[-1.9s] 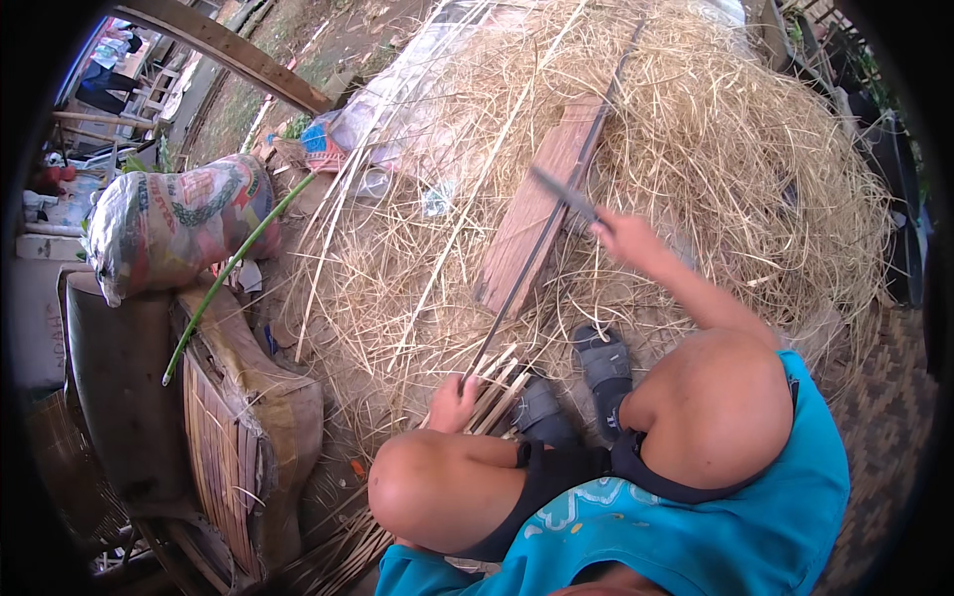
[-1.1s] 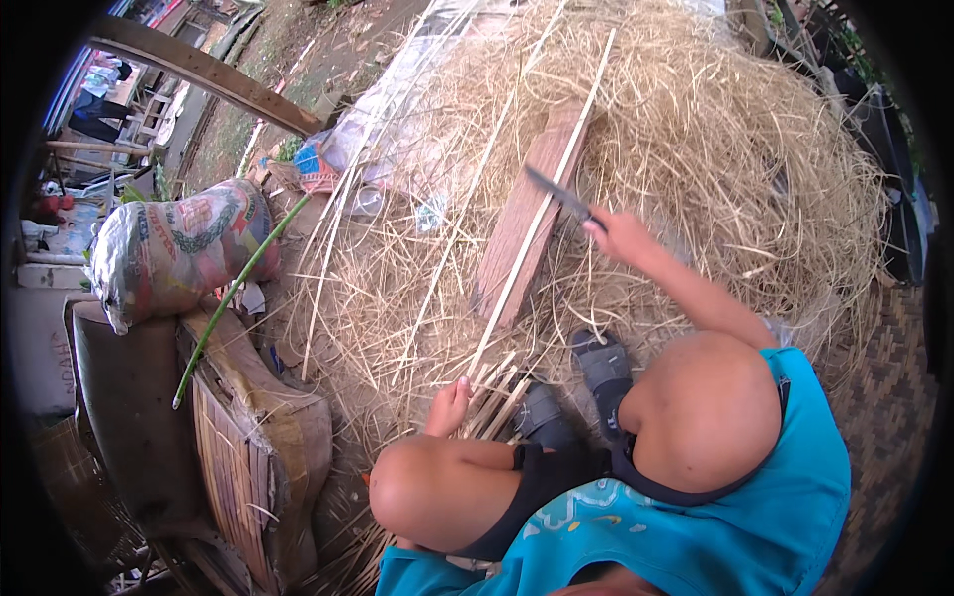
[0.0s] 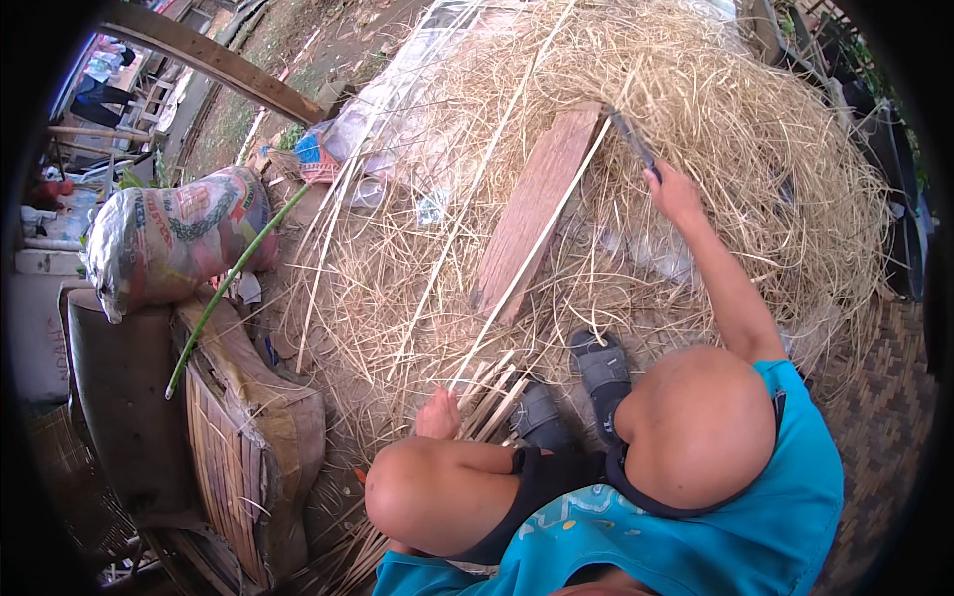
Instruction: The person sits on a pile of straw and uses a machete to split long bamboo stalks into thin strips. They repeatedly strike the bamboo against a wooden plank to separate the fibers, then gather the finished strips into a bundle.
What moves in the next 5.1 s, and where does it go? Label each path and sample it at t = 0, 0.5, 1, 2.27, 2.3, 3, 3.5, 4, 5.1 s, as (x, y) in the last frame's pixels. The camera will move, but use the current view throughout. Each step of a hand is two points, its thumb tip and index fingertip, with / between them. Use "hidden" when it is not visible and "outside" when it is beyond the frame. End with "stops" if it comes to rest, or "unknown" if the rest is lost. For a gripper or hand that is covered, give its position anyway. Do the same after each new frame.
black-handled machete: (638, 146) (531, 266) (530, 280) (609, 149) (586, 176) (556, 212) (530, 286) (517, 307) (594, 188)
long thin bamboo strip: (547, 228) (543, 200) (531, 222) (531, 234) (539, 229) (524, 244) (531, 249) (528, 236) (525, 271)
left hand: (455, 387)/(449, 392) (471, 341)/(472, 356) (480, 351)/(474, 362) (469, 366)/(475, 387) (475, 358)/(480, 380) (463, 357)/(464, 373) (480, 351)/(477, 358) (481, 344)/(483, 355) (468, 369)/(458, 378)
right hand: (644, 168)/(652, 163) (558, 291)/(554, 268) (560, 302)/(556, 282) (615, 192)/(618, 183) (607, 204)/(608, 193) (577, 238)/(578, 226) (563, 310)/(558, 289) (561, 323)/(554, 301) (605, 218)/(608, 204)

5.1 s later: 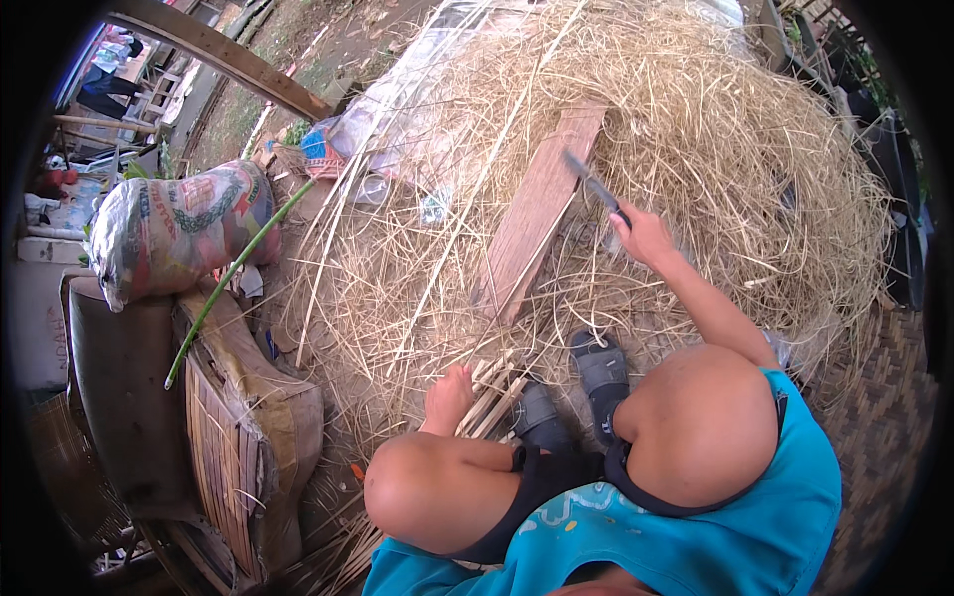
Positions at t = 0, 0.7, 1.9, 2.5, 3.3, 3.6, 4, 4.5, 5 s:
black-handled machete: (598, 189) (587, 208) (582, 227) (585, 226) (590, 229) (525, 300) (537, 239) (547, 206) (505, 305)
long thin bamboo strip: (528, 271) (491, 387) hidden hidden hidden hidden hidden hidden hidden
long thin bamboo strip: (481, 179) (481, 179) (439, 96) (416, 120) (347, 54) (519, 82) (593, 139) (596, 142) (584, 144)
left hand: (469, 368)/(459, 377) (438, 434)/(439, 453) (365, 253)/(361, 262) (335, 281)/(328, 285) (224, 250)/(229, 260) (451, 167)/(455, 177) (572, 163)/(570, 171) (585, 158)/(580, 166) (574, 154)/(574, 160)
right hand: (608, 219)/(611, 205) (608, 240)/(610, 222) (603, 265)/(608, 240) (606, 264)/(610, 239) (608, 270)/(616, 243) (571, 323)/(564, 295) (581, 285)/(577, 288) (575, 283)/(570, 283) (557, 328)/(557, 339)

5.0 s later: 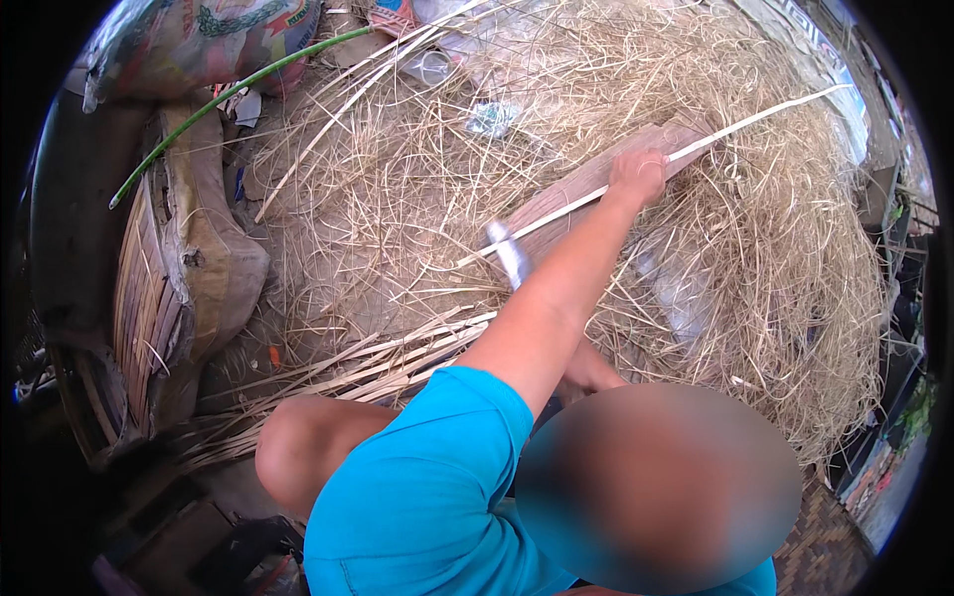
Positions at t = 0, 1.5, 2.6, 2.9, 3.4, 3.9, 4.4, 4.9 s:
black-handled machete: (514, 264) (674, 209) (709, 182) (734, 205) (719, 186) (665, 189) (536, 251) (629, 207)
long thin bamboo strip: (674, 155) (676, 165) (665, 156) (673, 185) (652, 166) (659, 168) (653, 163) (653, 177)
left hand: (666, 160)/(659, 164) (496, 252)/(468, 261) (442, 287)/(430, 293) (449, 295)/(432, 301) (451, 283)/(441, 306) (433, 304)/(420, 316) (434, 295)/(424, 305) (448, 298)/(433, 299)
right hand: (556, 319)/(548, 327) (673, 268)/(692, 241) (694, 215)/(698, 212) (726, 241)/(732, 238) (711, 223)/(716, 219) (663, 234)/(670, 224) (613, 254)/(621, 231) (637, 257)/(649, 235)

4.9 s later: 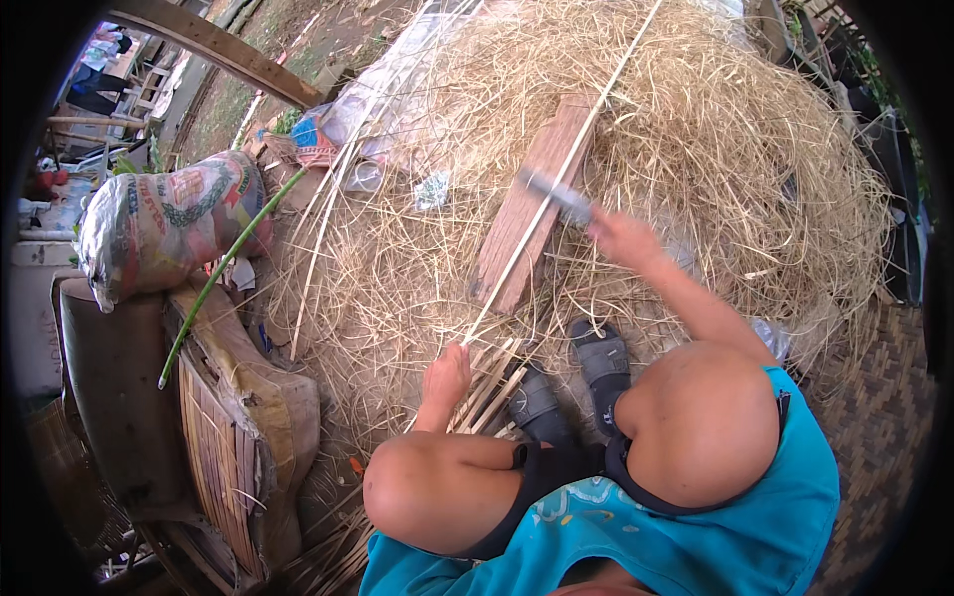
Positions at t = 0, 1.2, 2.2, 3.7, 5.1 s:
black-handled machete: (562, 197) (504, 302) (646, 125) (580, 159) (566, 184)
long thin bamboo strip: (568, 161) (575, 144) (558, 165) (547, 185) (547, 189)
left hand: (468, 349)/(458, 357) (463, 330)/(473, 352) (455, 366)/(450, 375) (434, 390)/(433, 408) (433, 392)/(439, 416)
right hand: (592, 230)/(593, 207) (555, 280)/(548, 259) (637, 156)/(640, 152) (609, 184)/(612, 166) (584, 215)/(588, 203)

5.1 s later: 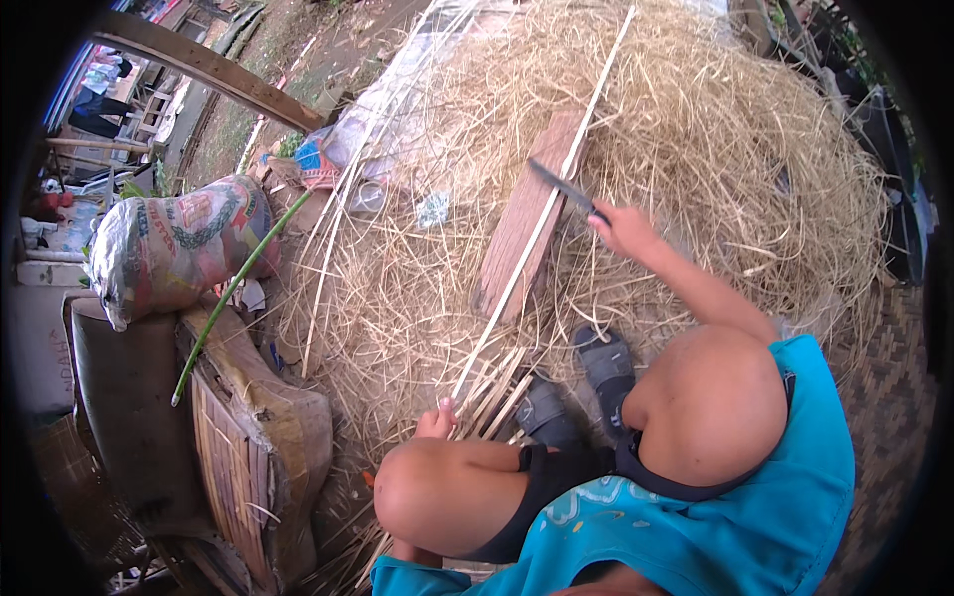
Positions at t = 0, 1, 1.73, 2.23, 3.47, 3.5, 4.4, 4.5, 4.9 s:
black-handled machete: (569, 192) (516, 308) (526, 291) (604, 141) (517, 296) (535, 243) (598, 163) (575, 182) (563, 212)
long thin bamboo strip: (552, 198) (554, 187) (550, 192) (534, 225) (536, 208) (534, 218) (522, 258) (525, 258) (514, 268)
left hand: (444, 401)/(451, 425) (485, 346)/(479, 355) (474, 358)/(475, 373) (460, 391)/(458, 405) (470, 357)/(477, 381) (470, 363)/(475, 387) (463, 381)/(465, 392) (460, 390)/(462, 402) (446, 404)/(449, 417)
right hand: (588, 222)/(592, 211) (558, 322)/(550, 299) (573, 272)/(569, 248) (623, 176)/(627, 165) (579, 252)/(578, 234) (584, 251)/(583, 234) (620, 186)/(623, 173) (597, 220)/(597, 204) (606, 210)/(609, 198)

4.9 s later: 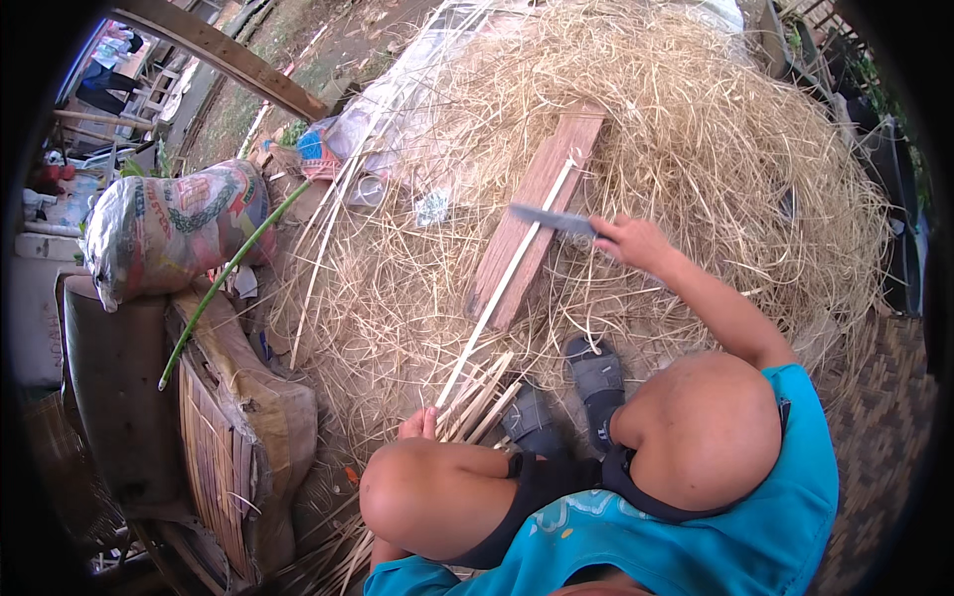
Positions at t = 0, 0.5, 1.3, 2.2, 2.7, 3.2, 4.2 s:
black-handled machete: (560, 222) (508, 335) (573, 199) (578, 196) (573, 214) (578, 212) (593, 227)
long thin bamboo strip: (507, 276) (524, 243) (510, 284) (511, 279) (508, 283) (505, 354) (519, 357)
left hand: (432, 408)/(434, 421) (476, 357)/(469, 364) (457, 396)/(457, 412) (467, 370)/(468, 392) (461, 369)/(461, 395) (433, 437)/(435, 455) (380, 375)/(373, 380)
right hand: (604, 223)/(608, 211) (548, 349)/(541, 326) (595, 225)/(597, 213) (594, 227)/(599, 212) (593, 241)/(592, 226) (603, 242)/(604, 222) (610, 263)/(612, 242)

